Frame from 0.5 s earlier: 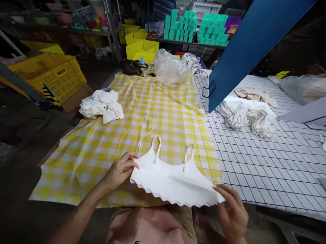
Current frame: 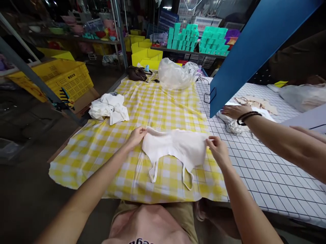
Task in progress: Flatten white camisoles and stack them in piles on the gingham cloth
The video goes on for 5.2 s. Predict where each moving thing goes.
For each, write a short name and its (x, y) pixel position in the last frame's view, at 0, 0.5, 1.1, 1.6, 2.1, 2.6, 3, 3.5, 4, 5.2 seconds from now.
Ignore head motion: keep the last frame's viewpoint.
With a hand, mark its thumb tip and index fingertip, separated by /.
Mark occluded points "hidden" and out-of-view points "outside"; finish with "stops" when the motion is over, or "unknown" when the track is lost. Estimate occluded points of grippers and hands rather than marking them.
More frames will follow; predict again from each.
white camisole with scalloped hem: (174, 144) (172, 143) (172, 143) (172, 144) (178, 119) (170, 167) (169, 167) (169, 168) (169, 167) (190, 176)
left hand: (147, 133)/(148, 131) (151, 169)/(146, 170) (146, 156)/(146, 159) (152, 131)/(153, 128) (150, 111)/(152, 111) (141, 173)/(139, 176) (153, 146)/(156, 145) (153, 147)/(156, 149) (136, 163)/(134, 165) (143, 157)/(140, 162)
right hand: (207, 140)/(207, 141) (194, 172)/(193, 173) (197, 169)/(197, 171) (191, 136)/(193, 133) (209, 116)/(211, 118) (198, 182)/(201, 187) (188, 154)/(189, 154) (185, 158)/(186, 162) (198, 173)/(198, 171) (226, 157)/(222, 160)

